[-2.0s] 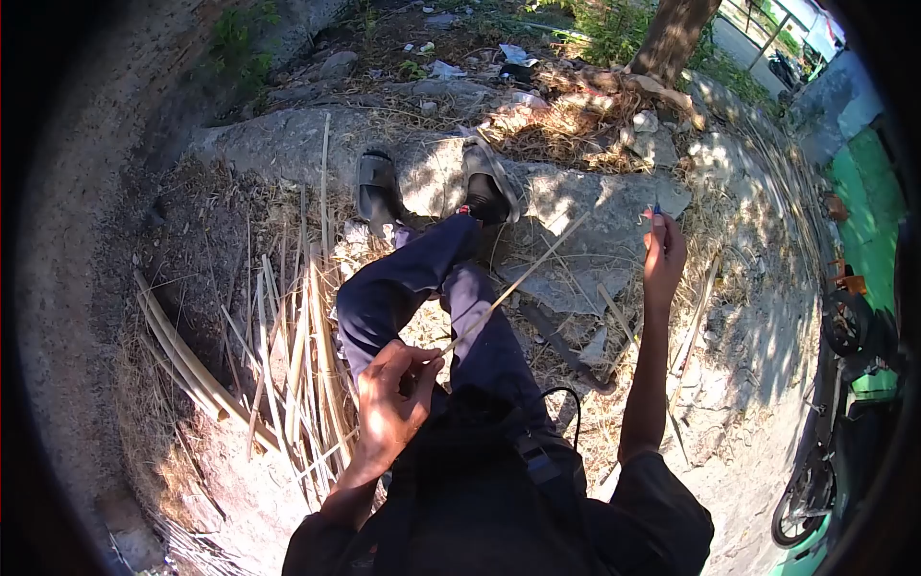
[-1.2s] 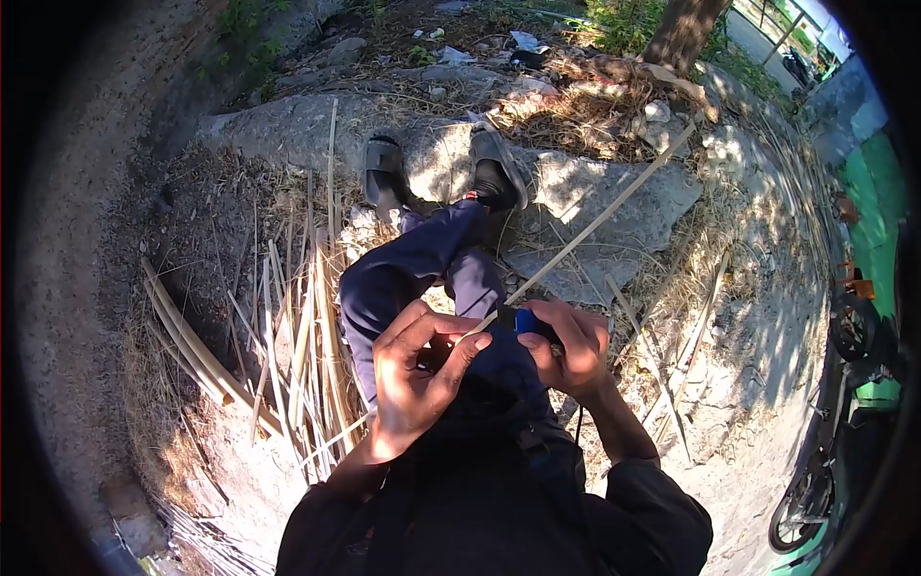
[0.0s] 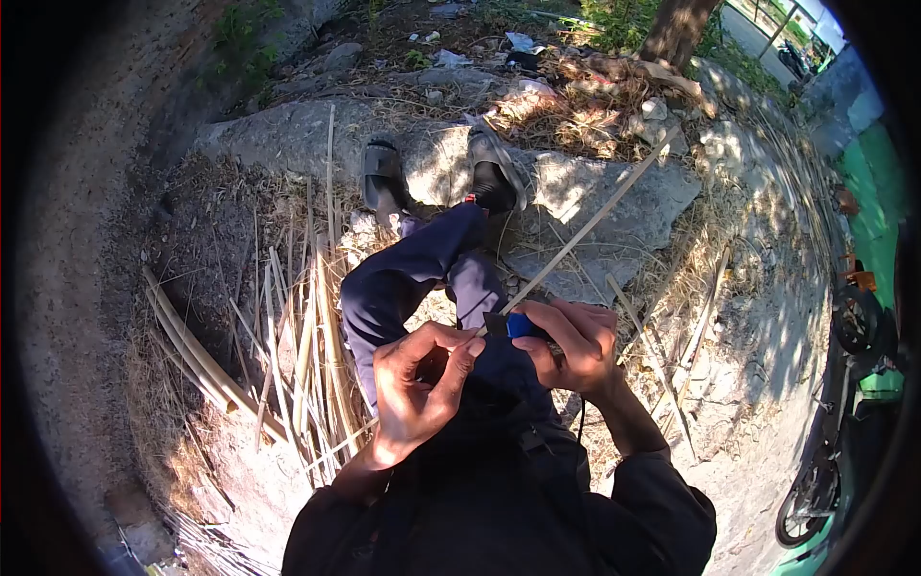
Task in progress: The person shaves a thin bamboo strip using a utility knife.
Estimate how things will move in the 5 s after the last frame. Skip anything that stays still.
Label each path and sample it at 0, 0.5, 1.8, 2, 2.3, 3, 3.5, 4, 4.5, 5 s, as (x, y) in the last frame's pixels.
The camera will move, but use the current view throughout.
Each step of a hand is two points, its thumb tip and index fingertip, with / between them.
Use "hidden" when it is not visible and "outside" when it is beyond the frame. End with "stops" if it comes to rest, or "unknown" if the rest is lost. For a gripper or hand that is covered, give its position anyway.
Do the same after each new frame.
thin bamboo strip: (518, 297) (518, 292) (388, 334) (385, 304) (377, 222) (496, 124) (471, 124) (499, 179) (467, 247) (443, 296)
blue utility knife: (521, 325) (522, 320) hidden hidden (629, 288) (561, 265) (546, 251) (558, 313) (554, 385) (568, 407)
left hand: (472, 341)/(470, 347) (467, 341)/(465, 346) (381, 339)/(377, 336) (379, 307)/(378, 305) (455, 270)/(450, 268) (512, 200)/(496, 175) (513, 224)/(519, 219) (517, 286)/(523, 264) (489, 345)/(503, 307) (473, 369)/(480, 322)
right hand: (513, 339)/(524, 308) (515, 330)/(529, 302) (623, 359)/(631, 363) (647, 361)/(652, 368) (620, 285)/(615, 289) (544, 265)/(532, 265) (523, 261)/(516, 259) (520, 340)/(512, 319) (504, 423)/(500, 381) (519, 422)/(515, 405)

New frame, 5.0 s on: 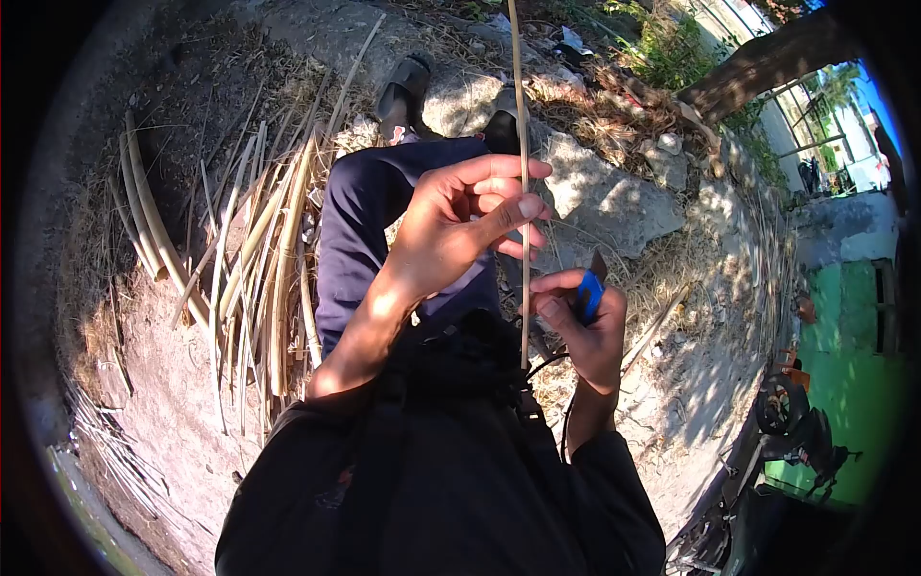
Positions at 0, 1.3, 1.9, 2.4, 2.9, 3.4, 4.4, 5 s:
thin bamboo strip: (522, 137) (322, 198) (365, 274) (458, 288) (473, 285) (481, 251) (431, 242) (406, 285)
blue utility knife: (589, 295) (621, 249) (642, 211) (628, 191) (607, 170) (498, 278) (453, 258) (549, 142)
left hand: (537, 203)/(548, 172) (467, 214)/(453, 202) (460, 402)/(478, 345) (449, 301)/(462, 315) (460, 301)/(471, 334) (451, 280)/(459, 317) (400, 275)/(413, 321) (394, 298)/(403, 335)
right hand: (534, 300)/(532, 283) (571, 249)/(575, 237) (598, 208)/(592, 210) (580, 195)/(576, 191) (561, 176)/(558, 153) (483, 292)/(501, 260) (444, 271)/(456, 242) (539, 125)/(535, 136)

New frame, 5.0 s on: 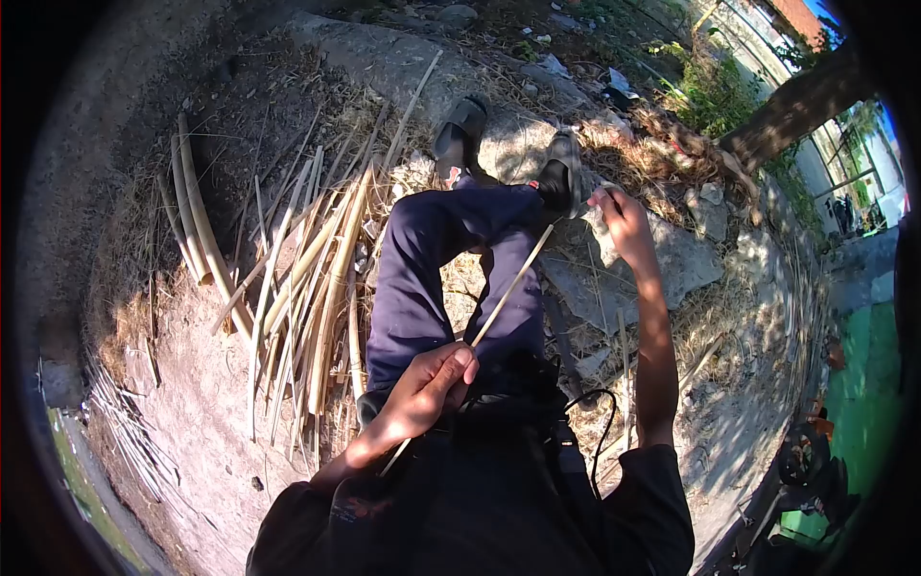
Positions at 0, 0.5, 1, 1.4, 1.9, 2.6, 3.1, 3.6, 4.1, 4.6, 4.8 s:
thin bamboo strip: (476, 340) (500, 334) (510, 343) (503, 338) (515, 318) (495, 339) (480, 343) (505, 338) (509, 347) stops
blue utility knife: (606, 206) (615, 233) (629, 235) (624, 260) (525, 336) (560, 277) (608, 224) (624, 250) (633, 247) stops
left hand: (465, 351)/(469, 383) (493, 347)/(497, 370) (496, 354)/(507, 382) (493, 349)/(498, 378) (487, 346)/(494, 378) (484, 354)/(485, 383) (473, 358)/(475, 384) (493, 355)/(504, 374) (493, 360)/(496, 365) (496, 366)/(495, 368) (495, 371)/(494, 371)
right hand: (598, 190)/(593, 199) (580, 240)/(569, 228) (595, 240)/(586, 223) (602, 258)/(598, 236) (512, 347)/(531, 328) (550, 284)/(562, 272) (605, 212)/(601, 220) (584, 254)/(576, 231) (594, 245)/(579, 236) (594, 250)/(580, 227) (597, 246)/(583, 225)

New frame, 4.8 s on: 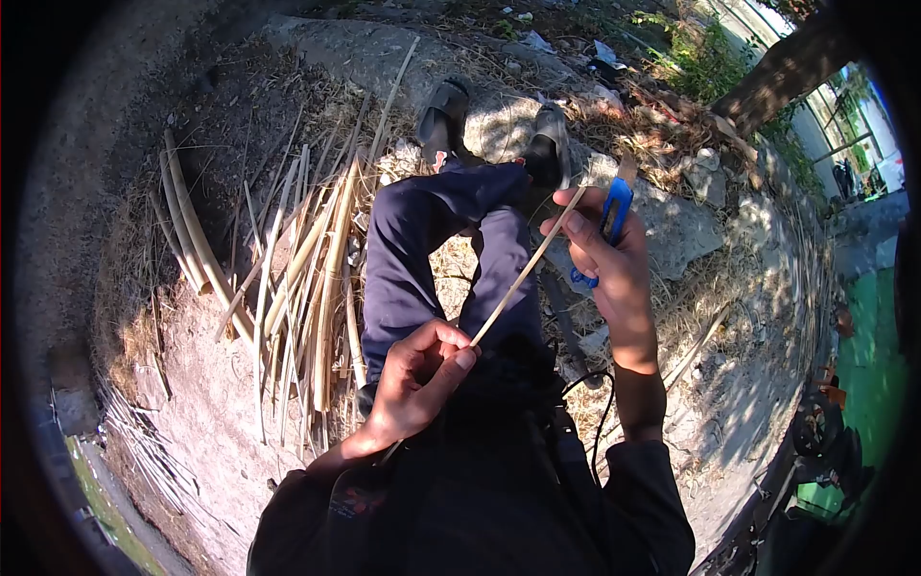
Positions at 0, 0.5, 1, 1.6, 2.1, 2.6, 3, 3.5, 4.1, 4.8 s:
thin bamboo strip: (482, 333) (476, 312) (478, 307) (471, 334) (460, 325) (446, 326) (428, 295) (308, 164) (445, 102) (471, 89)
blue utility knife: (616, 212) (505, 330) (496, 326) (530, 286) (533, 249) (595, 182) (606, 213) (579, 257) (563, 265) (560, 284)
left hand: (471, 357)/(470, 356) (458, 342)/(456, 344) (462, 340)/(455, 342) (459, 352)/(457, 356) (451, 344)/(449, 350) (438, 343)/(435, 351) (420, 310)/(417, 307) (431, 230)/(425, 219) (511, 246)/(512, 223) (514, 263)/(511, 247)
right hand: (571, 215)/(555, 194) (491, 347)/(513, 312) (485, 345)/(505, 314) (518, 300)/(540, 276) (526, 258)/(547, 245) (591, 178)/(601, 185) (567, 215)/(571, 190) (541, 266)/(540, 265) (524, 275)/(515, 274) (506, 297)/(506, 292)

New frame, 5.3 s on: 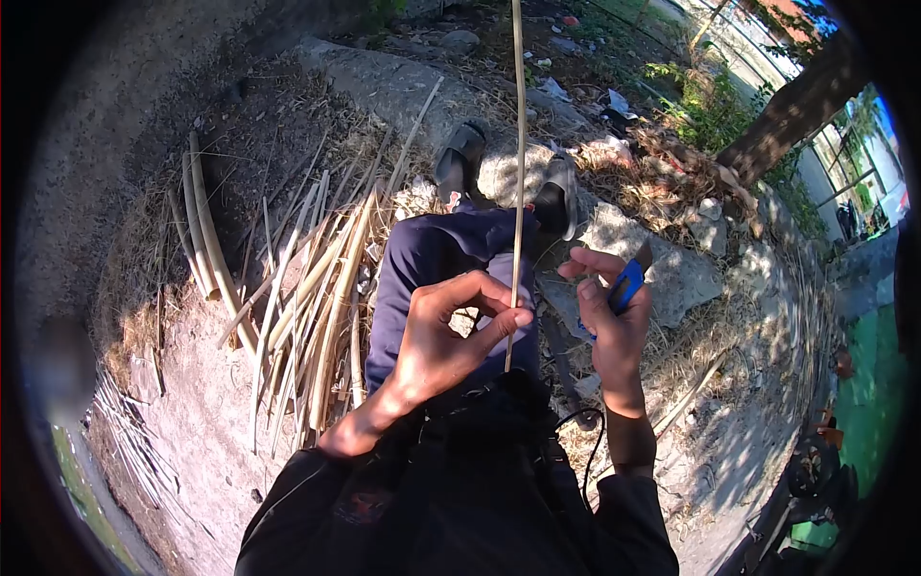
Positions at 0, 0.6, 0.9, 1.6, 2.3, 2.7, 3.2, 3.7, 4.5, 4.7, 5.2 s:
thin bamboo strip: (521, 144) (565, 149) (591, 152) (624, 163) (626, 178) (639, 200) (630, 191) (628, 185) (589, 151) (617, 156) (604, 157)
blue utility knife: (625, 285) (597, 247) (613, 235) (550, 311) (576, 296) (619, 273) (622, 249) (641, 243) (568, 255) (540, 294) (535, 295)
left hand: (527, 317)/(516, 306) (528, 337)/(516, 318) (513, 320)/(533, 345) (490, 314)/(493, 369) (488, 329)/(472, 387) (486, 349)/(473, 395) (469, 353)/(460, 397) (464, 344)/(452, 386) (491, 303)/(498, 326) (492, 311)/(502, 329) (489, 326)/(495, 318)
right hand: (574, 281)/(575, 254) (534, 258)/(536, 236) (550, 240)/(551, 219) (525, 324)/(549, 293) (548, 304)/(579, 281) (592, 278)/(619, 255) (600, 254)/(623, 235) (600, 234)/(592, 216) (555, 268)/(550, 250) (520, 304)/(532, 270) (519, 305)/(527, 262)

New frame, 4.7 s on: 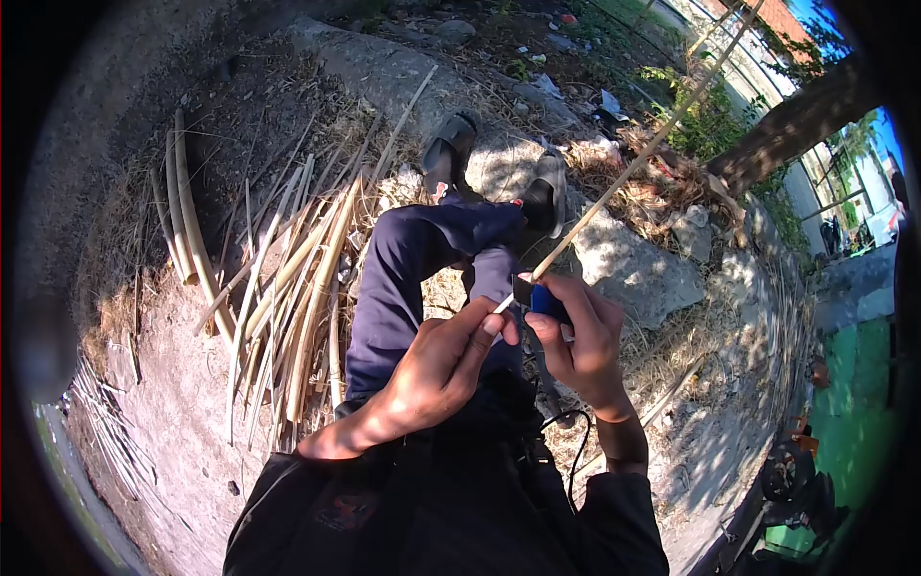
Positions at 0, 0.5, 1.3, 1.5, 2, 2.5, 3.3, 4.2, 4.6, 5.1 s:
thin bamboo strip: (633, 166) (621, 165) (567, 160) (611, 163) (608, 161) (555, 159) (618, 186) (597, 177) (626, 208) (652, 214)
blue utility knife: (545, 301) (540, 303) (562, 298) (527, 313) (527, 304) (652, 245) (529, 328) (622, 280) (601, 291) (616, 291)
left hand: (495, 317)/(503, 335) (490, 332)/(497, 324) (456, 314)/(466, 323) (478, 333)/(486, 343) (485, 339)/(492, 322) (451, 326)/(456, 340) (489, 344)/(489, 368) (464, 324)/(475, 365) (489, 337)/(510, 356) (510, 346)/(517, 351)
right hand: (524, 311)/(537, 276) (523, 312)/(533, 268) (548, 302)/(562, 275) (508, 328)/(528, 293) (511, 315)/(529, 284) (656, 250)/(640, 242) (511, 340)/(529, 310) (628, 275)/(602, 263) (552, 294)/(549, 276) (569, 288)/(556, 276)

